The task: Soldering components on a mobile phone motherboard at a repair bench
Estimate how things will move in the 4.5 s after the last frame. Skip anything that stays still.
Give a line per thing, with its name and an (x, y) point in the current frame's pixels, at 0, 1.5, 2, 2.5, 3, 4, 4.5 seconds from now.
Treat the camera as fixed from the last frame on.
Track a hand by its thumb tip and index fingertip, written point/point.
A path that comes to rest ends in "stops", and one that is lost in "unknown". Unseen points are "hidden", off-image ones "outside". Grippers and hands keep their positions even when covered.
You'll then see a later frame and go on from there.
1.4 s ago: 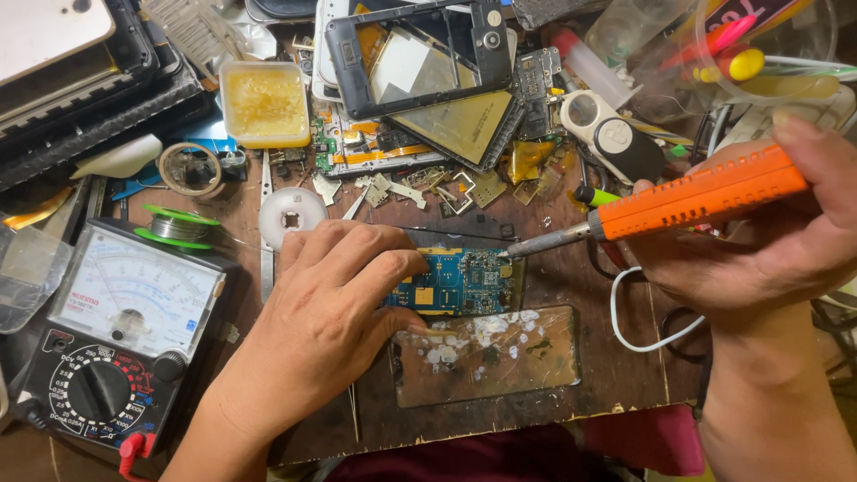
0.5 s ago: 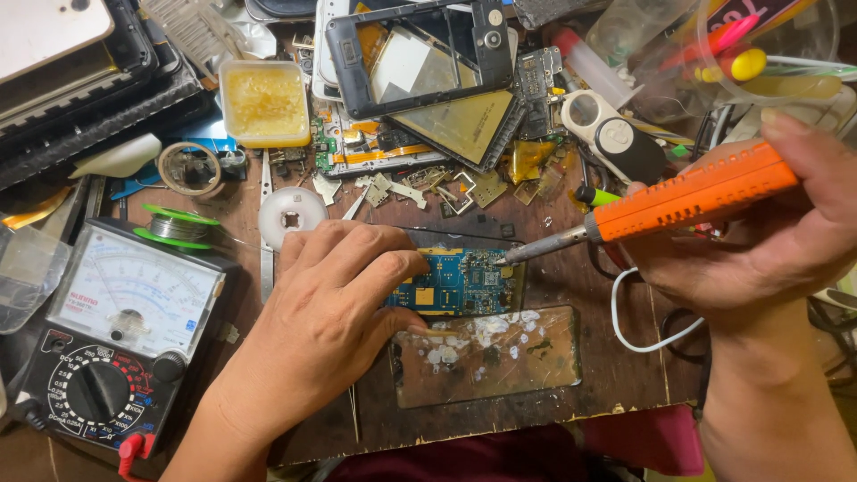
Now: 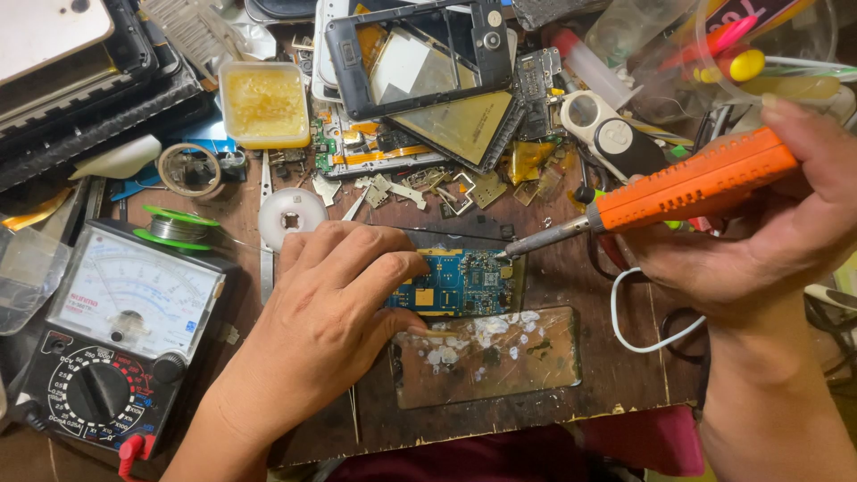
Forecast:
orange soldering iron: (656, 197) (650, 191) (644, 196) (643, 197) (646, 198) (708, 199) (722, 193)
left hand: (428, 318)/(422, 271) (430, 321)/(424, 272) (430, 321)/(424, 272) (430, 320)/(424, 273) (431, 322)/(424, 273) (430, 320)/(424, 271) (406, 294)/(403, 284)
right hand: (607, 201)/(786, 114) (602, 192)/(777, 108) (599, 198)/(773, 113) (600, 200)/(778, 116) (599, 199)/(777, 120) (662, 167)/(834, 105) (679, 166)/outside

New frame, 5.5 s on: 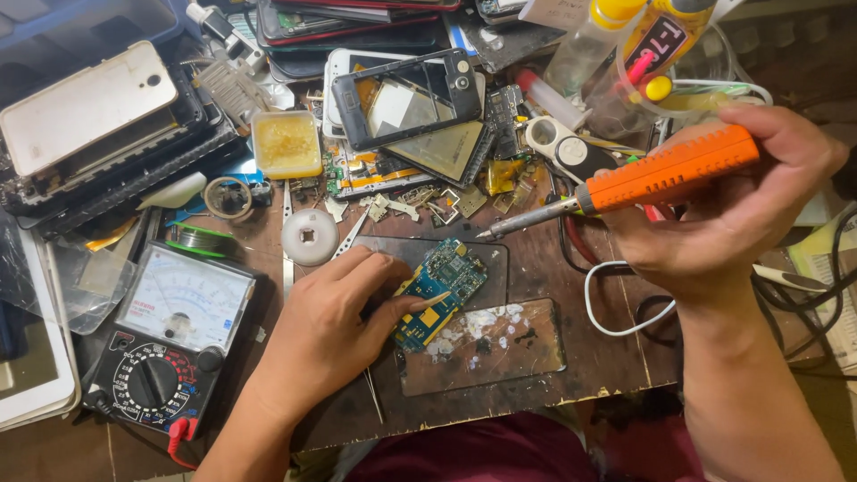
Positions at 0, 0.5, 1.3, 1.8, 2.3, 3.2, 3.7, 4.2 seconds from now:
orange soldering iron: (629, 186) (593, 220) (573, 241) (567, 249) (546, 264) (550, 262) (545, 268) (542, 270)
left hand: (423, 298)/(398, 291) (425, 300)/(385, 311) (348, 291)/(346, 285) (333, 308)/(336, 306) (343, 283)/(362, 281) (348, 250)/(369, 250) (357, 249)/(372, 251) (355, 249)/(372, 252)
right hand: (599, 176)/(733, 119) (568, 234)/(694, 184) (581, 266)/(607, 217) (560, 259)/(601, 234) (542, 281)/(578, 242) (533, 273)/(580, 258) (534, 288)/(576, 270) (530, 288)/(572, 278)

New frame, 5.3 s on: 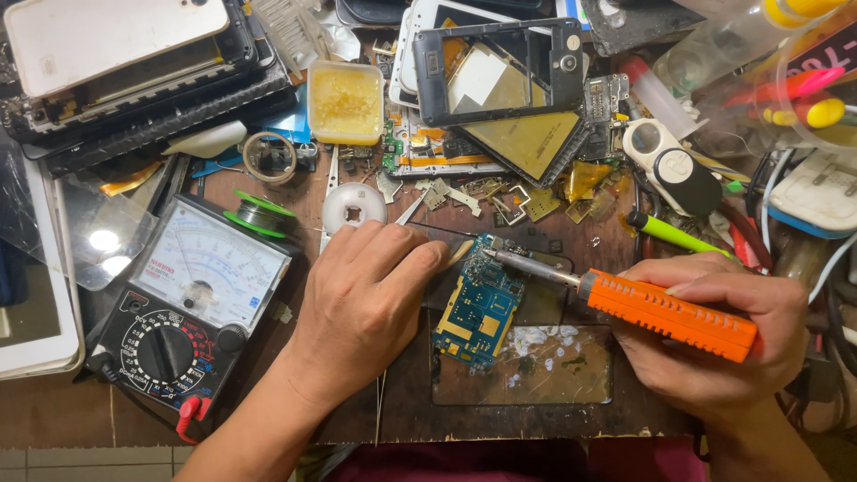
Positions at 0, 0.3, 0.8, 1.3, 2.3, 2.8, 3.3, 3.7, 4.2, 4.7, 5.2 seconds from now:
left hand: (425, 249)/(435, 256) (428, 247)/(435, 258) (433, 250)/(436, 260) (438, 248)/(434, 264) (452, 289)/(454, 294) stops

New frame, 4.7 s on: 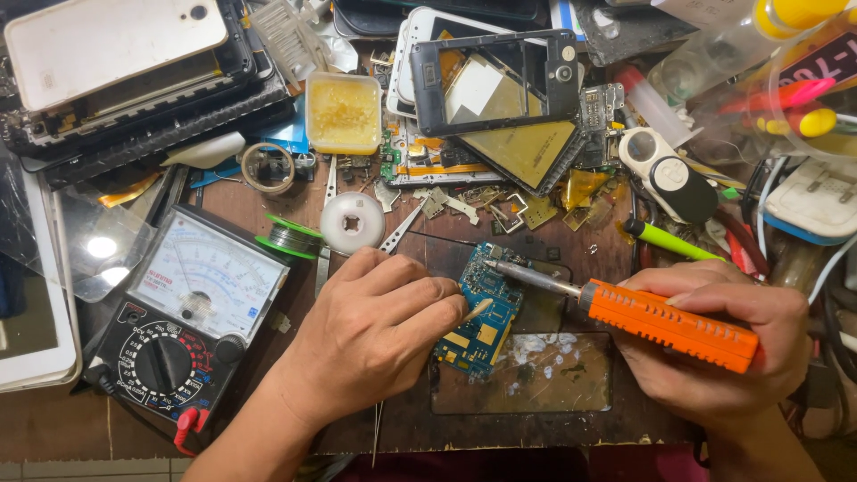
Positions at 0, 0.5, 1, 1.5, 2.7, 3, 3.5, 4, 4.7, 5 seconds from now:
orange soldering iron: (623, 309) (624, 310) (624, 311) (624, 310) (691, 292) (697, 295) (691, 295) (666, 297) (652, 294) (652, 295)
blue phone motherboard: (479, 311) (479, 311) (481, 311) (481, 311) (498, 336) (503, 333) (483, 308) (477, 303) stops
left hand: (456, 304)/(456, 309) (455, 304)/(455, 309) (456, 303)/(456, 310) (455, 304)/(455, 310) (406, 306)/(395, 306) (529, 398)/(464, 333) (461, 357)/(449, 308) (453, 345)/(437, 306) stops
right hand: (606, 324)/(661, 327) (604, 319)/(662, 326) (606, 322)/(665, 326) (608, 320)/(663, 322) (655, 295)/(803, 279) (660, 293)/(803, 278) (666, 296)/(710, 294) (636, 280)/(787, 286) (616, 279)/(761, 273) (615, 276)/(729, 276)

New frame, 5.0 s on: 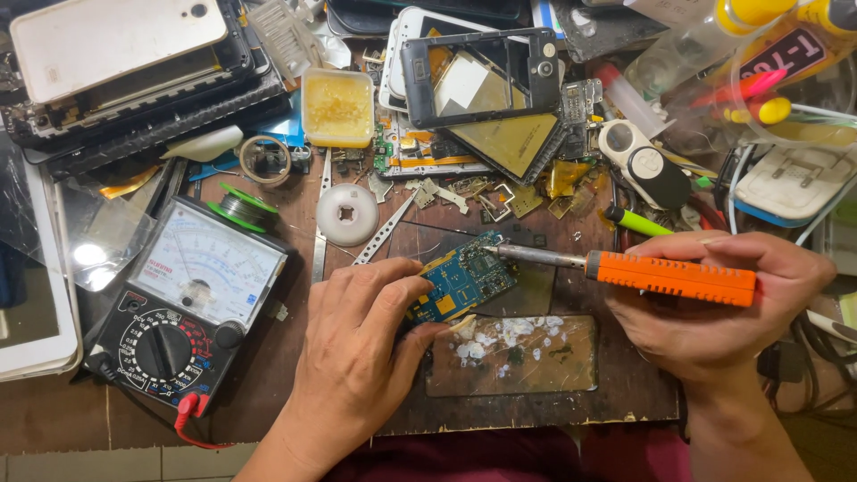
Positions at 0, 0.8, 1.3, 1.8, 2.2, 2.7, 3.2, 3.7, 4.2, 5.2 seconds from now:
right hand: (593, 255)/(695, 249) (590, 255)/(665, 261) (604, 258)/(650, 266) (605, 262)/(651, 265) (601, 267)/(661, 263) (610, 264)/(644, 267) (607, 260)/(651, 273) stops

